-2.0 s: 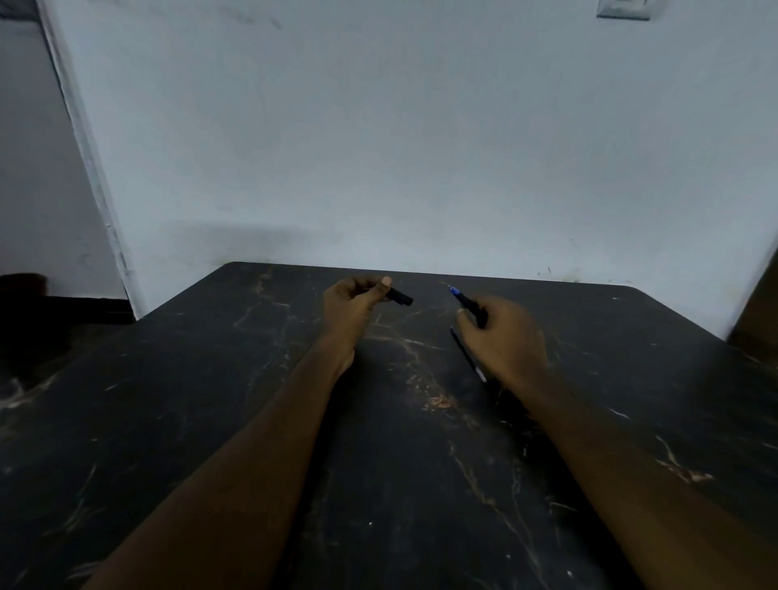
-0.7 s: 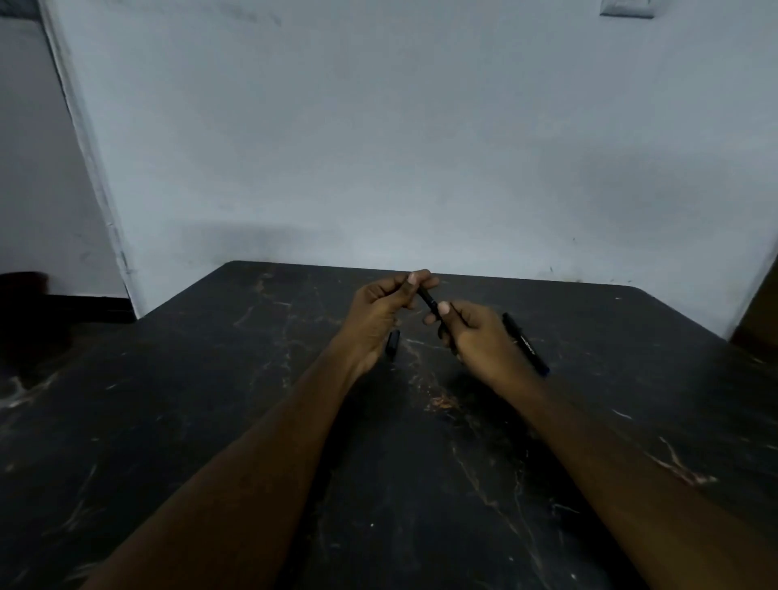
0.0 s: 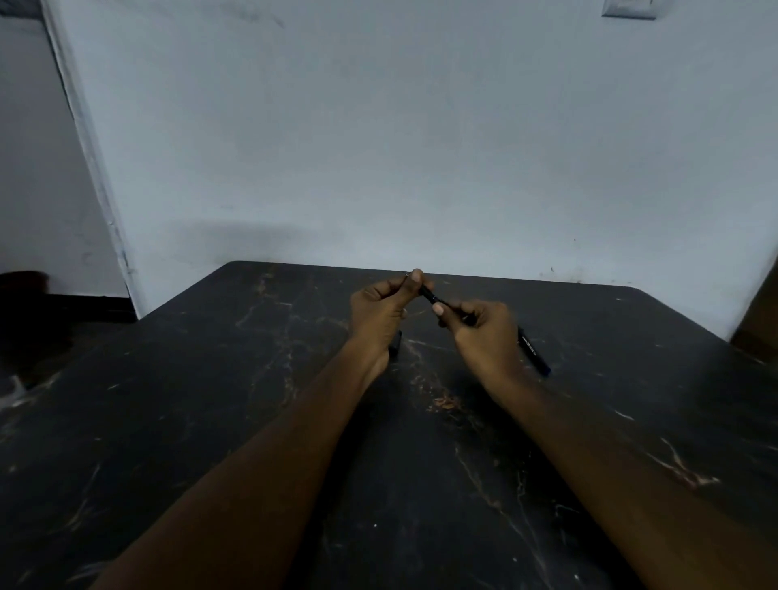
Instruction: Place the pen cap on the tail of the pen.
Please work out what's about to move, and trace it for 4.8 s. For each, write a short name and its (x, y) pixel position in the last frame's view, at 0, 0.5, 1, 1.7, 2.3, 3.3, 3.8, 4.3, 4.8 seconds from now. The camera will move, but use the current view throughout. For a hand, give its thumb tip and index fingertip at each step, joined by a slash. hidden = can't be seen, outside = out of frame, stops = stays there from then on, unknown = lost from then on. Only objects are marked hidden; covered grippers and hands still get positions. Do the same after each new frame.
black pen barrel: (459, 314) (459, 314) (462, 313) (460, 315) (460, 316) (460, 318) (475, 315) (478, 313) (470, 317)
black pen grip section with blue tip: (427, 292) (429, 292) (428, 288) (426, 293) (426, 292) (396, 281) (405, 324) (401, 333) (397, 342)
blue ink refill: hidden hidden hidden hidden hidden (417, 293) (448, 286) (453, 285) (441, 292)
left hand: (419, 272)/(425, 282) (420, 283)/(425, 280) (422, 285)/(431, 276) (425, 284)/(430, 285) (424, 287)/(427, 284) (393, 268)/(392, 280) (415, 311)/(402, 309) (402, 331)/(402, 313) (409, 285)/(410, 293)
right hand: (436, 301)/(433, 313) (447, 300)/(438, 325) (448, 301)/(438, 316) (444, 303)/(437, 322) (444, 304)/(439, 322) (439, 311)/(433, 292) (460, 301)/(456, 293) (463, 300)/(459, 292) (452, 307)/(451, 301)

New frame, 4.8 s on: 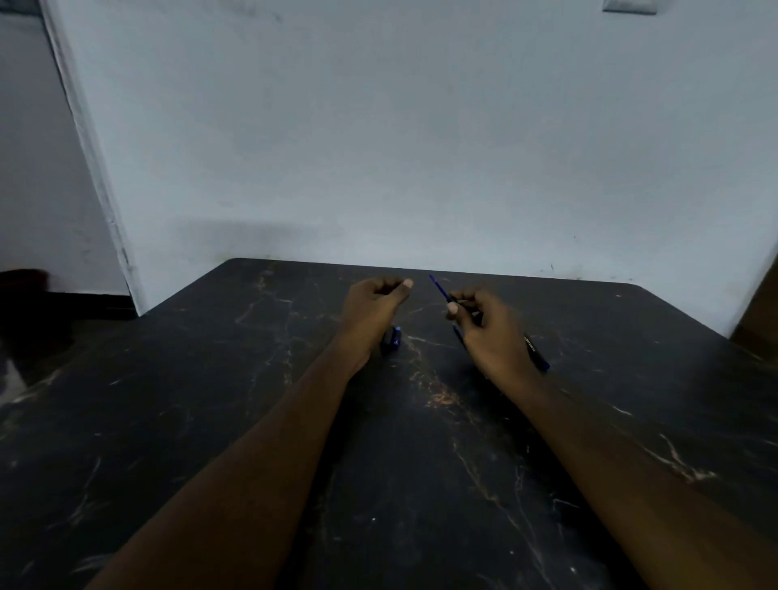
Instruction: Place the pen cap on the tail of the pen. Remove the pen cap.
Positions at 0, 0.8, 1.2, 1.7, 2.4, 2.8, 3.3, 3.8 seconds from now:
black pen barrel: (469, 313) (469, 310) (461, 310) (530, 285) (531, 318) (515, 325) (490, 323) (486, 315)
blue ink refill: (440, 288) (405, 283) (419, 300) (497, 266) (503, 320) (493, 324) hidden hidden
blue ink refill: (461, 338) (461, 338) (461, 338) (461, 338) (461, 338) (461, 338) (461, 338) (461, 322)
left hand: (408, 281)/(410, 289) (368, 259)/(373, 266) (397, 271)/(403, 279) (409, 281)/(408, 282) (426, 291)/(424, 299) (425, 292)/(423, 304) (424, 292)/(422, 300) (423, 284)/(423, 292)
right hand: (452, 303)/(450, 297) (456, 301)/(447, 300) (434, 309)/(445, 322) (501, 281)/(505, 296) (509, 324)/(528, 341) (503, 327)/(522, 333) (473, 328)/(499, 346) (462, 320)/(482, 342)

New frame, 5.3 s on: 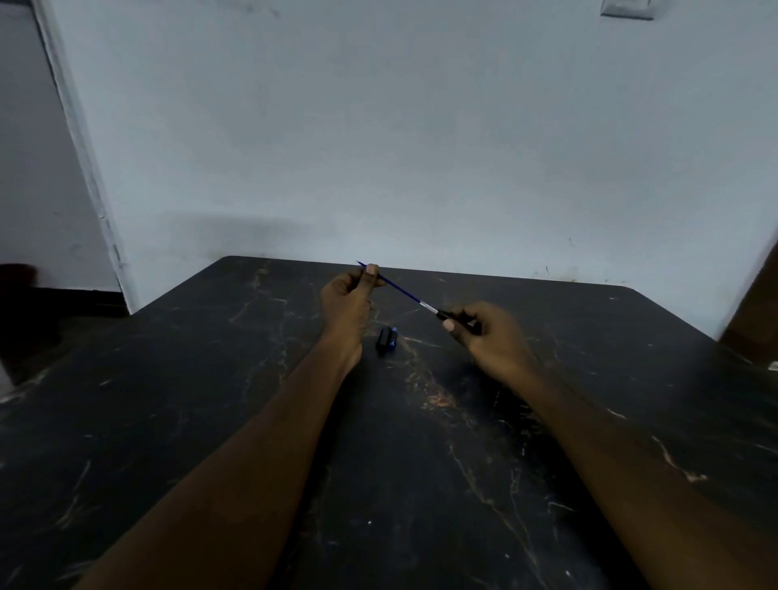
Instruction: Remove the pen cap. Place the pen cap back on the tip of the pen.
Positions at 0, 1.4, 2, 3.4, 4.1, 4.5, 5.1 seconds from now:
black pen grip section with blue tip: (393, 338) (393, 338) hidden (391, 282) (407, 289) (419, 294) (420, 293)
blue ink refill: (400, 288) (426, 286) (425, 287) (417, 299) (424, 301) hidden hidden
left hand: (371, 263)/(382, 276) (402, 300)/(399, 299) (413, 324)/(396, 329) (383, 272)/(393, 279) (406, 280)/(409, 286) (415, 287)/(418, 289) (415, 278)/(412, 293)

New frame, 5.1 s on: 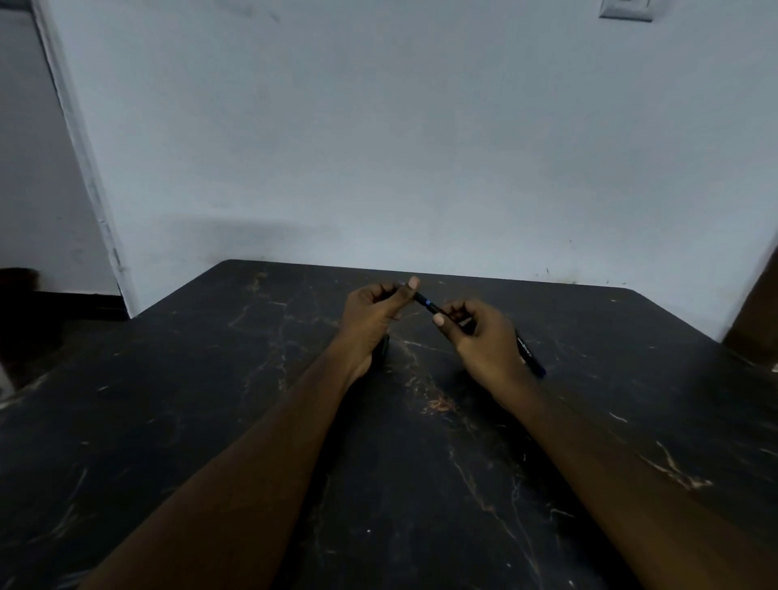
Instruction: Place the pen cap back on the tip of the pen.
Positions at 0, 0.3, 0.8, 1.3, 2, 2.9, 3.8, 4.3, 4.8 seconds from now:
black pen cap: (383, 346) (383, 346) (383, 346) (383, 346) (383, 346) (383, 346) (383, 346) (384, 318) (384, 291)
left hand: (415, 282)/(412, 297) (417, 290)/(424, 283) (414, 287)/(417, 289) (413, 282)/(411, 296) (416, 287)/(415, 298) (414, 281)/(418, 289) (409, 298)/(403, 299) (409, 332)/(402, 333) (374, 273)/(386, 289)

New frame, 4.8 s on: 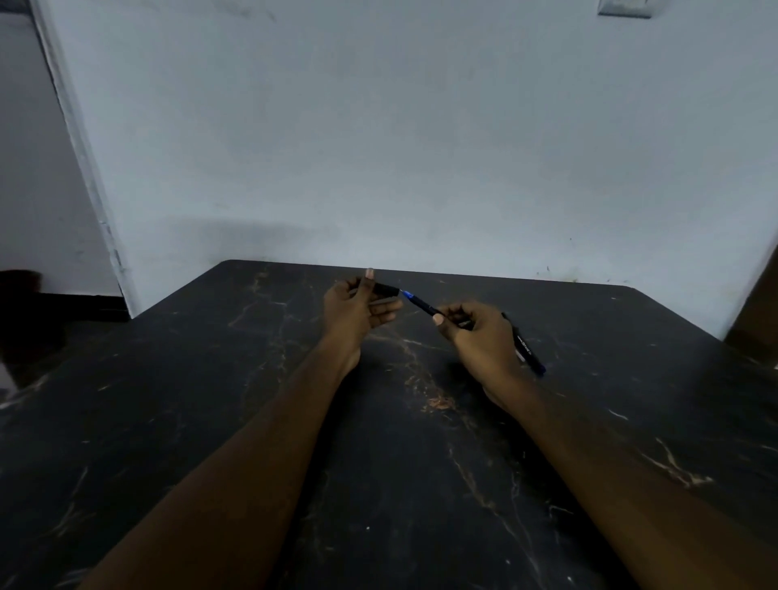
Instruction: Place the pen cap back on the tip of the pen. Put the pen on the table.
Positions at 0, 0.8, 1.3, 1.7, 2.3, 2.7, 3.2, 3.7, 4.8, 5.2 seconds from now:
black pen barrel: (455, 321) (452, 323) (452, 324) (454, 326) (451, 325) (423, 353) (418, 379) (406, 374) stops
black pen cap: (383, 290) (408, 300) (410, 306) (413, 309) (414, 305) (403, 313) (406, 330) hidden hidden hidden
blue ink refill: hidden hidden hidden hidden hidden hidden (501, 337) hidden (470, 338) (450, 344)
blue ink refill: hidden hidden hidden hidden hidden hidden (493, 339) hidden (465, 338) (445, 344)
black capped pen: (525, 347) (525, 347) (525, 347) (525, 347) (525, 347) (520, 341) (515, 335) (457, 337) (414, 371) (411, 373)
left hand: (373, 272)/(384, 288) (400, 282)/(402, 287) (399, 295)/(405, 289) (402, 299)/(410, 295) (407, 295)/(409, 283) (403, 295)/(393, 294) (425, 328)/(411, 323) (411, 321)/(404, 325) (409, 329)/(406, 315) (412, 336)/(412, 333)
right hand: (438, 315)/(436, 312) (433, 315)/(431, 313) (433, 319)/(433, 319) (435, 322)/(433, 323) (431, 319)/(431, 316) (475, 303)/(476, 315) (515, 335)/(523, 353) (454, 333)/(460, 347) (474, 343)/(480, 357) (449, 341)/(459, 351)

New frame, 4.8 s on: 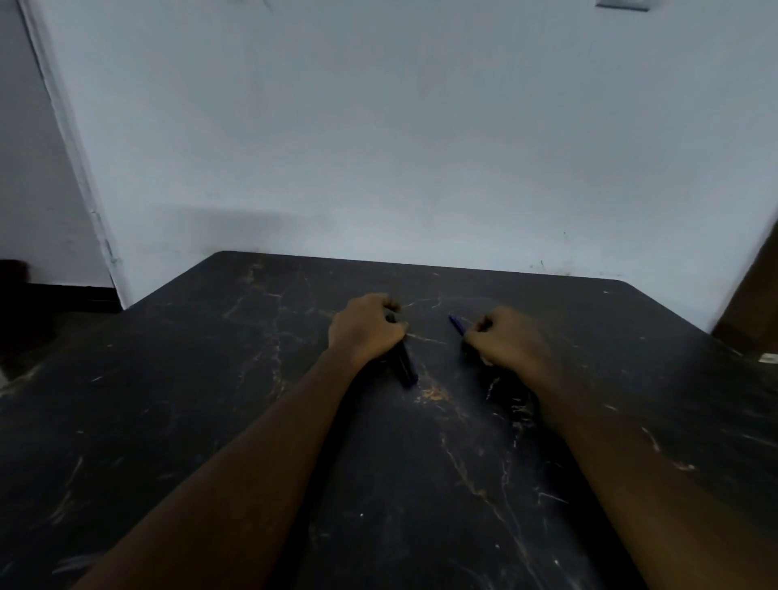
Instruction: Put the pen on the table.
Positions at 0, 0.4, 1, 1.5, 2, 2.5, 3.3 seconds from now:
blue ink refill: (464, 330) (445, 336) (447, 339) (447, 339) (454, 348) stops
blue ink refill: (459, 330) (440, 336) (443, 340) (443, 340) (451, 350) stops
left hand: (404, 321)/(401, 307) (407, 328)/(407, 325) (408, 328)/(409, 324) (411, 322)/(408, 320) (404, 316)/(402, 315) (403, 308)/(397, 307) (415, 340)/(387, 331)
right hand: (468, 335)/(474, 349) (443, 332)/(453, 343) (445, 331)/(451, 350) (444, 327)/(452, 342) (448, 321)/(453, 329) (446, 319)/(452, 328) (449, 349)/(453, 369)

